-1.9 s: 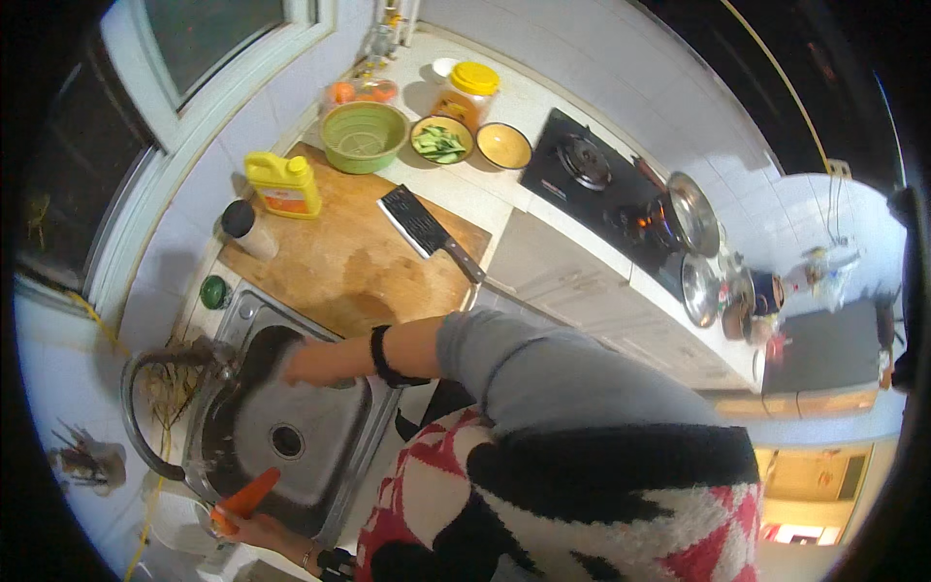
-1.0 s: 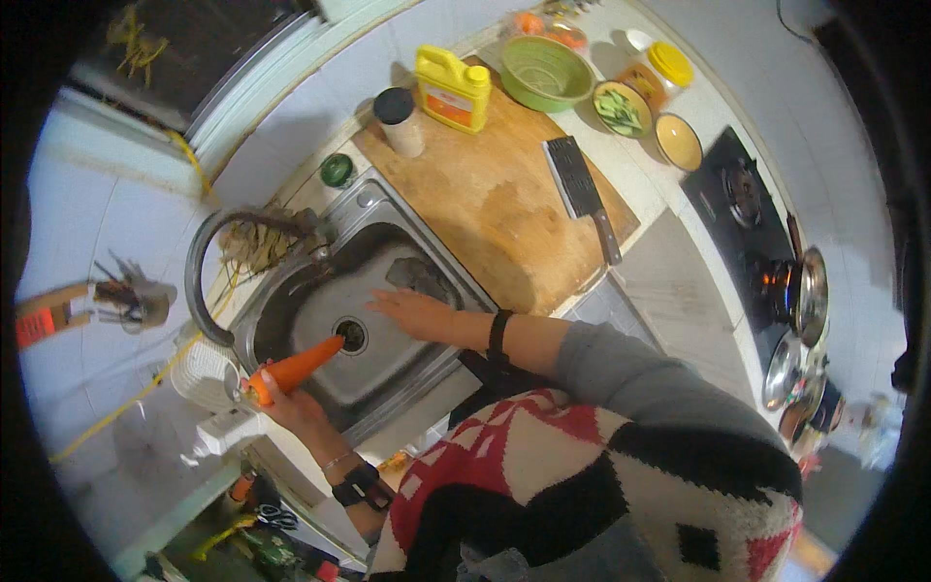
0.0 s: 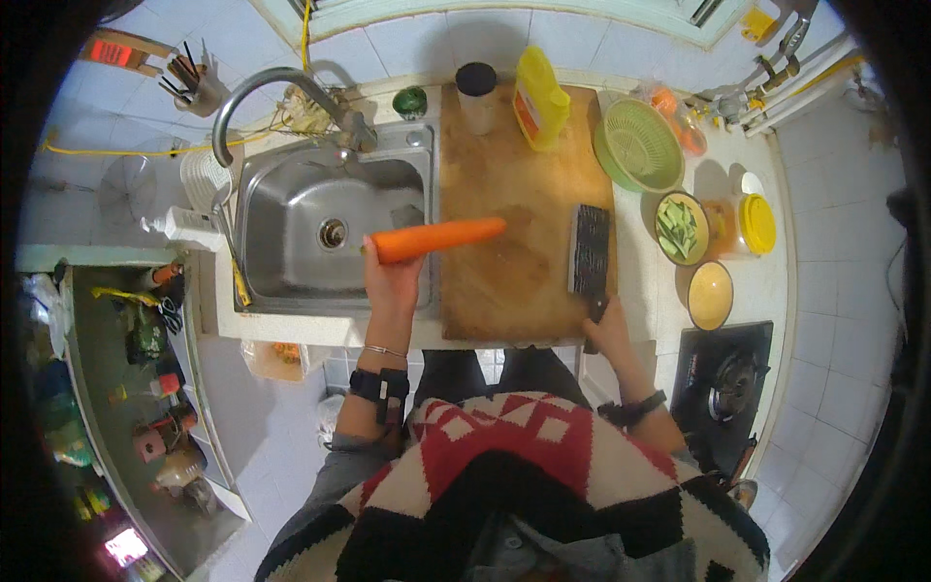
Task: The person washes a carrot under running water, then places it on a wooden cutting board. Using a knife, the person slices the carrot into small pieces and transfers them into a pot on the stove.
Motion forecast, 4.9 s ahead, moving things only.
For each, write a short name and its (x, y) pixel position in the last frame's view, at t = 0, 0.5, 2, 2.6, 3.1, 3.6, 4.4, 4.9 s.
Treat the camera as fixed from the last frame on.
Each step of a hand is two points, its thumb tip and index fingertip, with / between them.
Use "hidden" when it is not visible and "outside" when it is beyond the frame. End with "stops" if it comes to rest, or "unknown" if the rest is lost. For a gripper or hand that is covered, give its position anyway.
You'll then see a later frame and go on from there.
large peeled carrot: (433, 237) (391, 253) (315, 368) (321, 385) (319, 382) (316, 376) (296, 370) (306, 379)
black cleaver: (591, 258) (571, 228) (287, 359) (281, 347) (278, 376) (279, 335) (275, 305) (271, 367)
left hand: (361, 239)/(389, 231) (330, 284)/(358, 262) (307, 370)/(331, 361) (314, 386)/(338, 372) (316, 386)/(331, 368) (319, 377)/(317, 355) (320, 394)/(297, 350) (323, 387)/(315, 367)
right hand: (588, 315)/(606, 291) (595, 294)/(602, 269) (370, 308)/(325, 323) (363, 301)/(315, 310) (356, 321)/(310, 335) (365, 289)/(315, 292) (372, 301)/(329, 282) (371, 327)/(315, 319)

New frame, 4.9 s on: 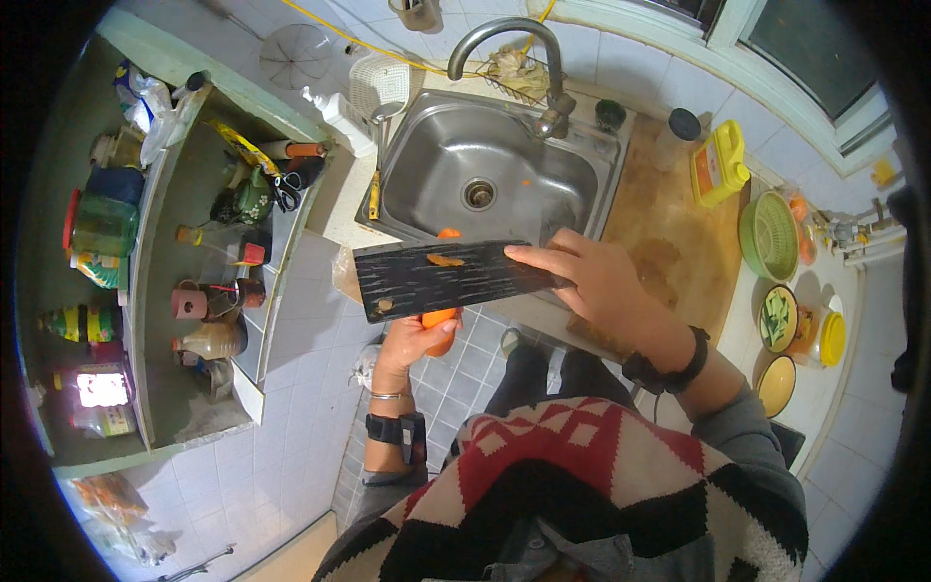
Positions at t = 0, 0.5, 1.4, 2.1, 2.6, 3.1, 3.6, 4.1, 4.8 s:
large peeled carrot: (441, 308) (437, 275) (521, 238) (552, 244) (618, 275) (638, 279) (615, 252) (494, 263) (416, 269)
black cleaver: (448, 276) (536, 225) (551, 230) (674, 277) (701, 304) (689, 297) (711, 318) (673, 309) (520, 227)
left hand: (456, 323)/(454, 302) (453, 302)/(450, 260) (512, 277)/(513, 236) (556, 237)/(558, 237) (625, 264)/(621, 265) (634, 301)/(631, 302) (619, 268)/(608, 240) (505, 273)/(487, 251) (423, 281)/(411, 262)
right hand: (554, 284)/(518, 252) (586, 266)/(576, 232) (598, 276)/(609, 259) (681, 327)/(682, 325) (701, 357)/(705, 339) (698, 346)/(701, 324) (706, 350)/(701, 352) (664, 338)/(660, 346) (549, 265)/(550, 250)

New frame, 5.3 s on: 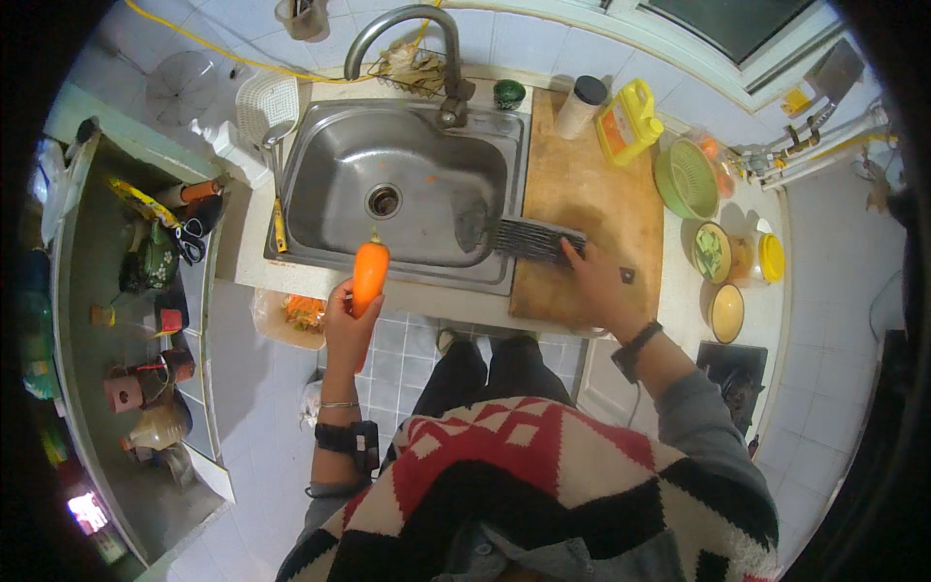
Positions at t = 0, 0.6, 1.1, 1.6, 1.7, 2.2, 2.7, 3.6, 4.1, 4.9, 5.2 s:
large peeled carrot: (367, 285) (559, 259) (552, 277) (552, 281) (554, 280) (554, 270) (558, 270) (565, 271) (565, 271) (587, 249) (578, 243)
black cleaver: (540, 243) (633, 247) (608, 254) (586, 232) (586, 231) (663, 232) (679, 267) (603, 245) (641, 266) (662, 251) (662, 247)
left hand: (379, 299)/(361, 281) (575, 273)/(565, 244) (573, 284)/(564, 255) (573, 286)/(564, 257) (576, 285)/(568, 254) (583, 278)/(576, 241) (614, 231)/(610, 232) (273, 311)/(271, 319) (530, 274)/(515, 233) (598, 267)/(591, 238) (601, 265)/(587, 235)
right hand: (584, 270)/(567, 243) (651, 297)/(652, 289) (636, 295)/(636, 286) (616, 277)/(613, 264) (612, 272)/(612, 261) (671, 273)/(671, 262) (681, 307)/(681, 301) (619, 291)/(621, 282) (641, 314)/(650, 299) (674, 299)/(675, 281) (678, 294)/(679, 276)

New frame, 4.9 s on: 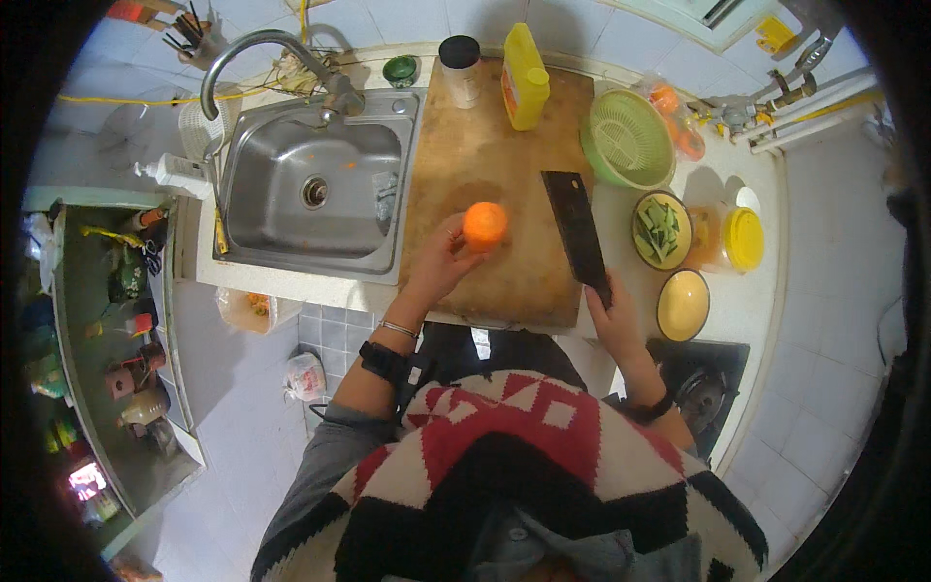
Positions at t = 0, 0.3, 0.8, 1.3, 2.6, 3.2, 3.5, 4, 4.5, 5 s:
large peeled carrot: (482, 231) (465, 227) (480, 246) (485, 255) (493, 236) (491, 243) (497, 259) (500, 265) (499, 264) (471, 273)
black cleaver: (576, 231) (570, 227) (549, 238) (552, 244) (537, 252) (530, 233) (512, 234) (507, 240) (504, 223) (481, 249)
left hand: (487, 253)/(478, 221) (482, 252)/(470, 218) (480, 264)/(468, 233) (482, 270)/(496, 244) (466, 232)/(466, 242) (469, 247)/(469, 219) (471, 271)/(464, 248) (476, 281)/(468, 255) (479, 280)/(466, 256) (452, 286)/(448, 264)
right hand: (589, 290)/(595, 267) (589, 286)/(594, 263) (577, 289)/(581, 267) (580, 289)/(581, 269) (574, 297)/(573, 278) (553, 292)/(560, 278) (535, 292)/(545, 279) (522, 294)/(533, 286) (515, 272)/(529, 266) (503, 302)/(516, 296)

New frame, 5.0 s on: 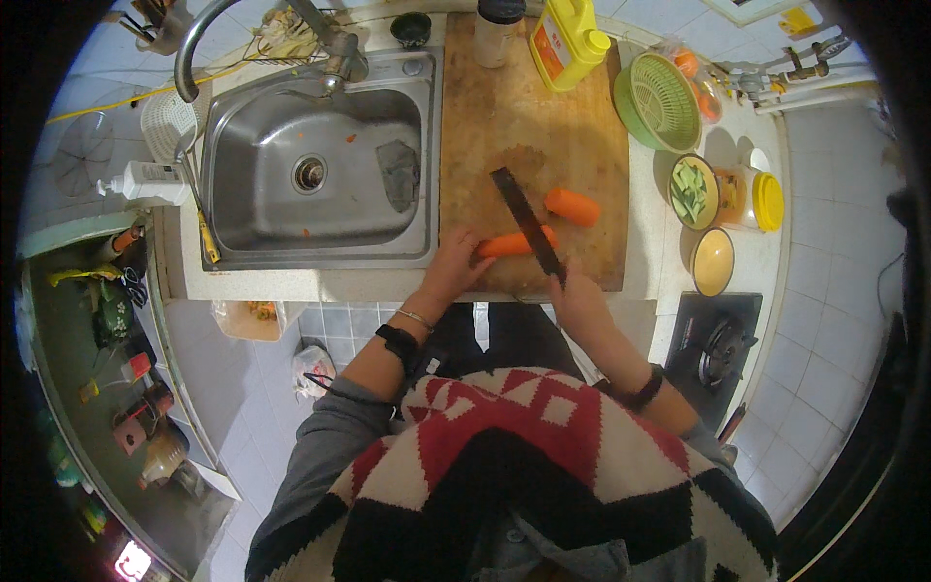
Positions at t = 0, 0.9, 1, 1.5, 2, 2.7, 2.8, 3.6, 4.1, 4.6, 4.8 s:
large peeled carrot: (508, 244) (480, 236) (473, 234) (485, 227) (483, 224) (485, 228) (486, 229) (485, 230) (480, 220) (488, 183) (490, 188)
black cleaver: (525, 220) (512, 200) (509, 202) (511, 209) (500, 203) (485, 204) (485, 205) (482, 203) (504, 179) (623, 197) (618, 204)
left hand: (491, 261)/(485, 238) (479, 252)/(472, 230) (474, 248)/(470, 227) (485, 242)/(482, 216) (480, 228)/(465, 214) (480, 216)/(472, 223) (479, 218)/(473, 223) (483, 221)/(478, 225) (471, 210)/(465, 209) (524, 212)/(514, 185) (544, 234)/(540, 199)
right hand: (555, 275)/(567, 267) (536, 246)/(544, 231) (538, 247)/(546, 234) (548, 260)/(558, 249) (543, 253)/(555, 243) (529, 255)/(539, 243) (531, 258)/(539, 245) (522, 252)/(528, 241) (526, 227)/(527, 201) (627, 248)/(622, 239) (624, 256)/(619, 242)

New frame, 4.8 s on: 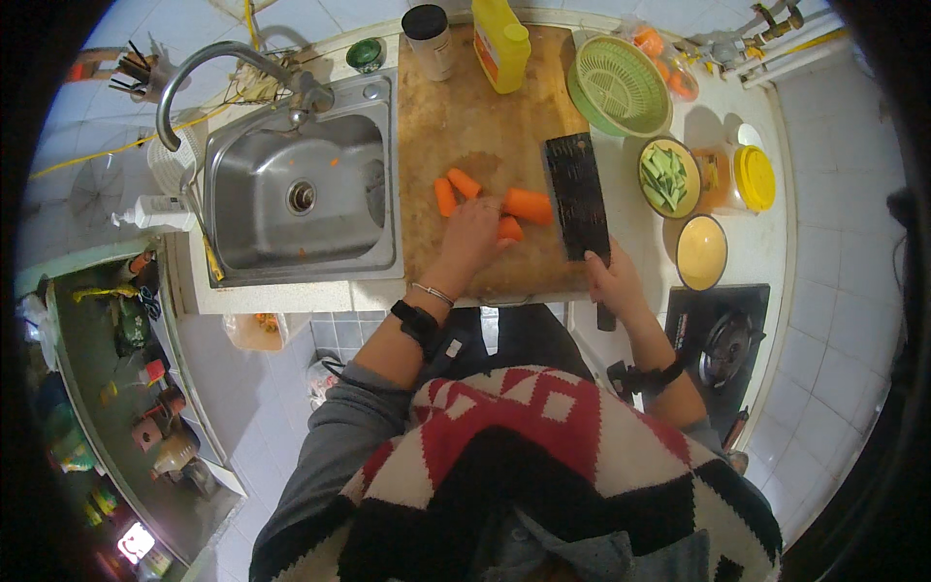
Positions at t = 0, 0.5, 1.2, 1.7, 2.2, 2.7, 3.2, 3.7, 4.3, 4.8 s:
large peeled carrot: (445, 196) (445, 196) (445, 196) (445, 196) (445, 196) (445, 187) (450, 139) stops
black cleaver: (577, 199) (521, 206) (438, 239) (443, 243) (430, 233) (525, 170) (601, 192) (574, 192) (468, 234) (451, 237)
thick carrot chunk: (528, 205) (528, 205) (528, 205) (528, 205) (528, 205) (528, 205) (528, 205) (510, 229) (457, 237) (453, 239)
medium carrot chunk: (505, 230) (451, 244) (444, 247) (448, 245) (451, 246) (477, 205) (489, 192) stops
left hand: (509, 238)/(500, 203) (458, 257)/(443, 228) (439, 252)/(437, 259) (440, 254)/(442, 253) (449, 255)/(447, 260) (461, 221)/(443, 213) (497, 183)/(490, 161) (501, 250)/(503, 213) (468, 248)/(450, 222) (461, 246)/(465, 246)
right hand: (587, 253)/(584, 239) (552, 256)/(550, 235) (495, 276)/(494, 258) (501, 283)/(499, 263) (477, 261)/(477, 247) (544, 223)/(544, 210) (608, 243)/(605, 232) (597, 245)/(594, 231) (524, 265)/(520, 248) (523, 269)/(521, 254)

